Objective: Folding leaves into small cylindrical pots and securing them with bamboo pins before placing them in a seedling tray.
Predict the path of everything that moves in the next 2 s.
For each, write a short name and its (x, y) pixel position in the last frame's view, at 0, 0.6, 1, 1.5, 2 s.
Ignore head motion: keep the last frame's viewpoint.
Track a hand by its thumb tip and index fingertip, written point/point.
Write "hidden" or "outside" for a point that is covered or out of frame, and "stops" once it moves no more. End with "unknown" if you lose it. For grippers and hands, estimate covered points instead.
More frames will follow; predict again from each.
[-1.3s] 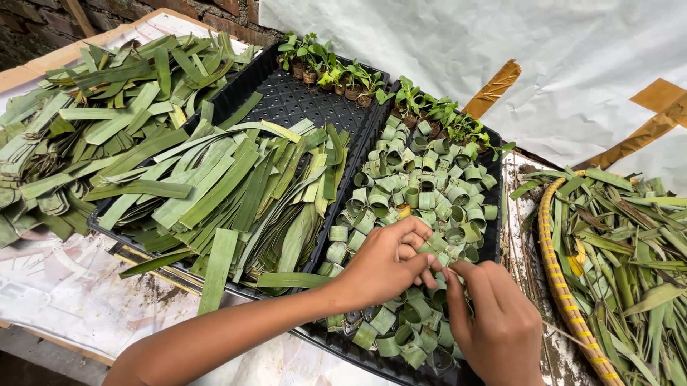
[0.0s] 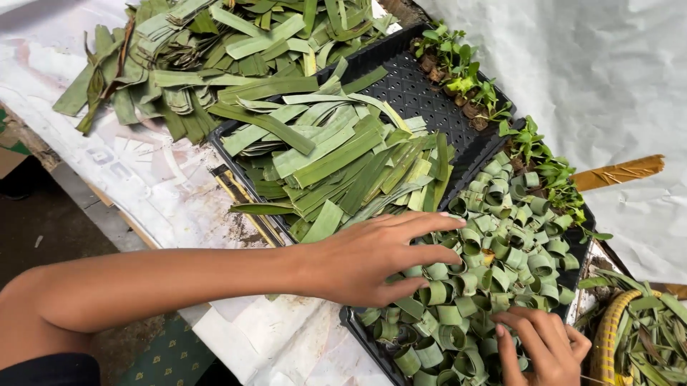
long green leaf strip: hidden hidden (383, 177) (397, 179) (415, 192)
left hand: (423, 281)/(455, 264) (352, 221)/(362, 201) (354, 212)/(356, 190) (354, 212)/(358, 190) (364, 218)/(363, 197)
right hand: (499, 323)/(488, 325) (403, 195)/(399, 176) (398, 178)/(400, 158) (413, 157)/(421, 152) (470, 177)/(471, 170)

